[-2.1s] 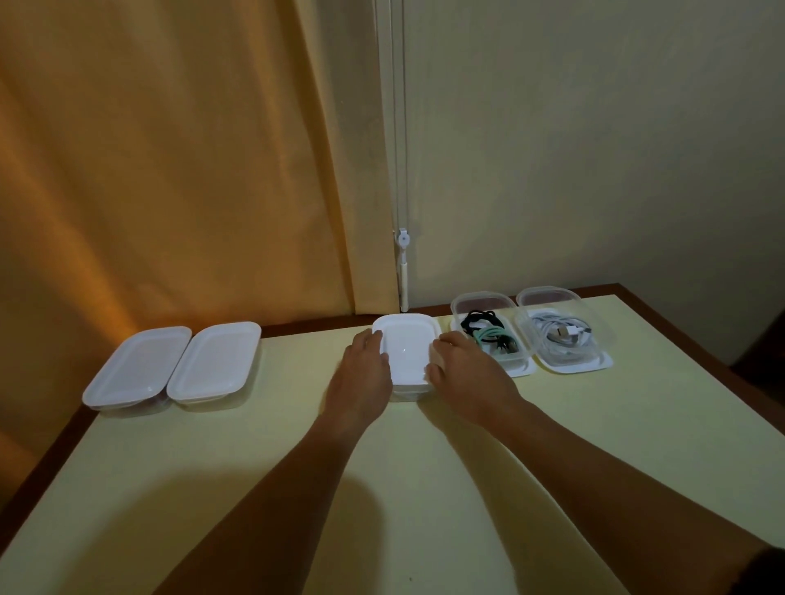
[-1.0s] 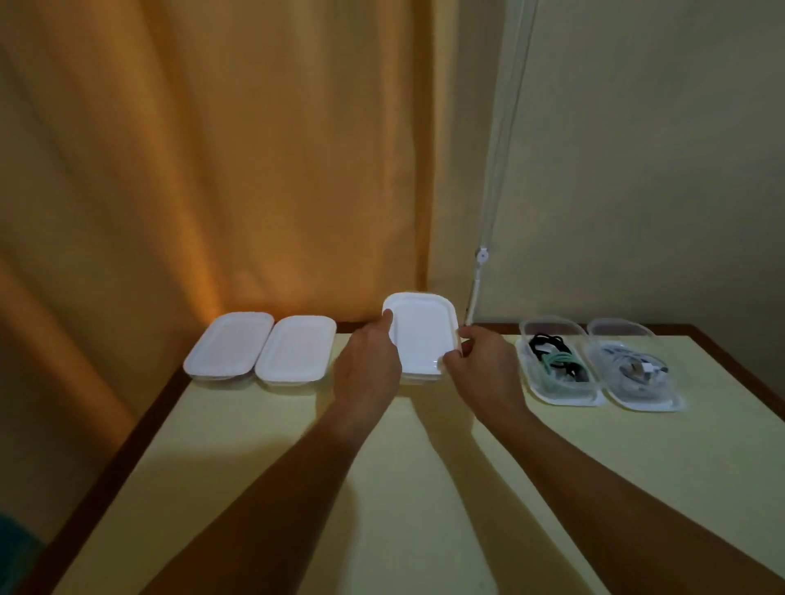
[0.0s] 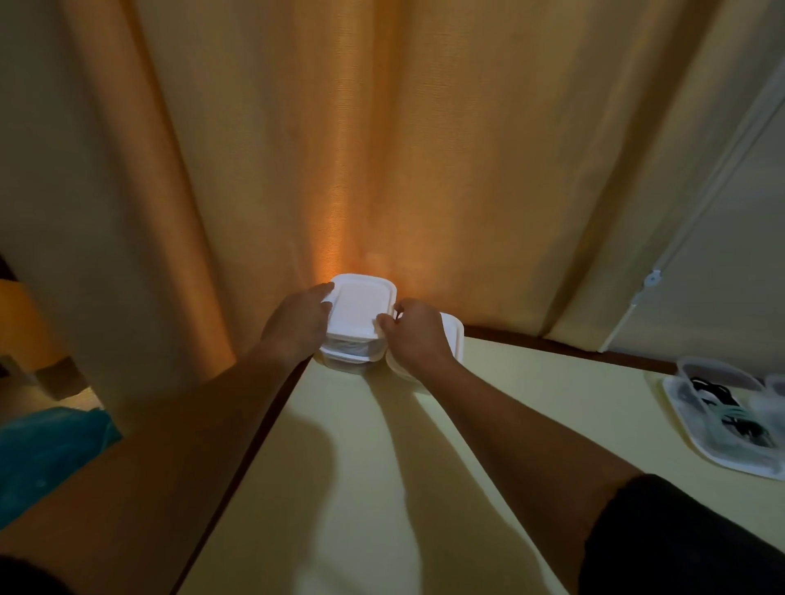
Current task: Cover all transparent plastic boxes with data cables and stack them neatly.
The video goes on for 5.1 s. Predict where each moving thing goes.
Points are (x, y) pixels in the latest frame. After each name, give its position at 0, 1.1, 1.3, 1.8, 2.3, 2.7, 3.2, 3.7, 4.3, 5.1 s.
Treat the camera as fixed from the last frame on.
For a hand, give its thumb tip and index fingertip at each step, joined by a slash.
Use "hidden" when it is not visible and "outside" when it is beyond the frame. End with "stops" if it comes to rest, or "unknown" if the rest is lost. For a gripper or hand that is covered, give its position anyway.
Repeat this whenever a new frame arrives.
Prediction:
clear plastic box with white lid: (359, 312) (321, 305) stops
clear box with black and green cables: (729, 410) (729, 410) (735, 407) (730, 421) (718, 447) (724, 448) (686, 449) (682, 445) (655, 448) (422, 337)
white plastic lid: (724, 433) (724, 433) (725, 429) (640, 420) (714, 386) (721, 419) (686, 419) (682, 423) (656, 432) (426, 311)
left hand: (322, 299)/(328, 282) (763, 474)/(760, 453) (768, 485)/(766, 458) (679, 464)/(673, 458) (756, 432)/(762, 426) outside/(782, 458) (729, 432)/(690, 394) (711, 437)/(689, 391) (663, 433)/(644, 422) (411, 297)/(404, 285)
right hand: (384, 311)/(393, 312) outside outside/(784, 439) outside/(782, 457) outside outside outside outside outside/(781, 463) (479, 338)/(495, 344)

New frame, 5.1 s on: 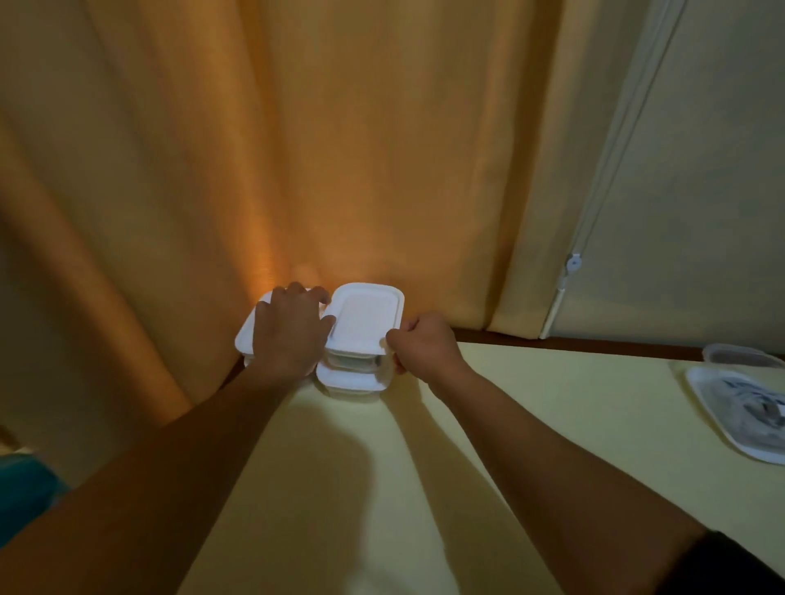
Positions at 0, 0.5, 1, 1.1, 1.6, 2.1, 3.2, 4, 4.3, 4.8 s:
clear box with white cables: (752, 395) (752, 395) (741, 392) (739, 393) (751, 399) (648, 402) (572, 465) (550, 467) (545, 470) (558, 488)
white plastic lid: (744, 417) (744, 417) (744, 417) (744, 417) (726, 426) (574, 432) (569, 441) (547, 449) (542, 456) (557, 475)
left hand: (330, 309)/(325, 297) (345, 309)/(347, 300) (661, 382)/(669, 382) (714, 409)/(717, 401) (775, 483)/(774, 457) (584, 493)/(602, 490) (593, 508)/(582, 494) (549, 489)/(528, 429) (553, 489)/(515, 421) (536, 474)/(515, 422)
right hand: (398, 343)/(408, 348) (429, 339)/(434, 337) (784, 422)/(774, 395) outside outside (718, 472)/(733, 464) (679, 479)/(648, 438) (622, 491)/(620, 437) (621, 484)/(615, 431) (638, 466)/(629, 427)

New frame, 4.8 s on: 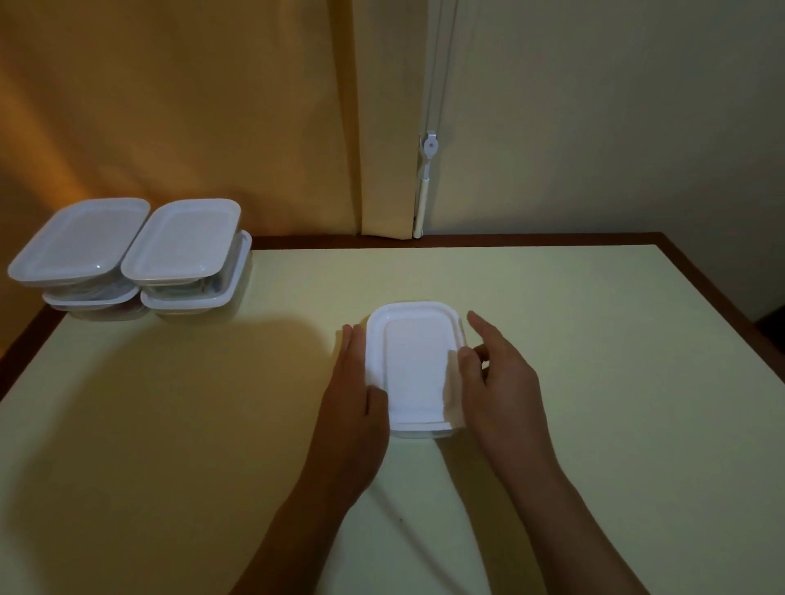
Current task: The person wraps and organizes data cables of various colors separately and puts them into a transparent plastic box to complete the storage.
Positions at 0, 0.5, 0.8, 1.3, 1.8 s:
clear box with white cables: (416, 377) (418, 382) (416, 381) (304, 385) (31, 186)
white plastic lid: (416, 366) (418, 370) (415, 368) (312, 361) (55, 169)
left hand: (377, 367)/(358, 320) (383, 365)/(368, 323) (370, 364)/(369, 324) (241, 381)/(248, 359) outside
right hand: (470, 345)/(470, 311) (474, 351)/(461, 315) (471, 351)/(464, 319) (372, 362)/(358, 340) (94, 172)/(106, 168)

